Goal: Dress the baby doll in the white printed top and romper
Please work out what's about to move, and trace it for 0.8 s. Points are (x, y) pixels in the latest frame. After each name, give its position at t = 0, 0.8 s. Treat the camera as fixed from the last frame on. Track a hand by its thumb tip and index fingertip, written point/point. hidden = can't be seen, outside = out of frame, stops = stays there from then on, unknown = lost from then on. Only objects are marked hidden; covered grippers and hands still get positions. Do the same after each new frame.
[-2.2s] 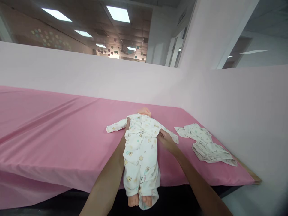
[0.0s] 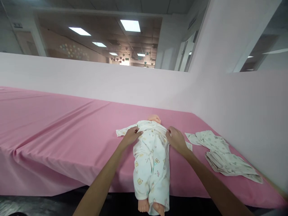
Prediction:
white printed baby top: (152, 127) (154, 135)
left hand: (143, 131)/(139, 134) (137, 146)/(137, 146)
right hand: (169, 131)/(168, 133) (174, 151)/(173, 155)

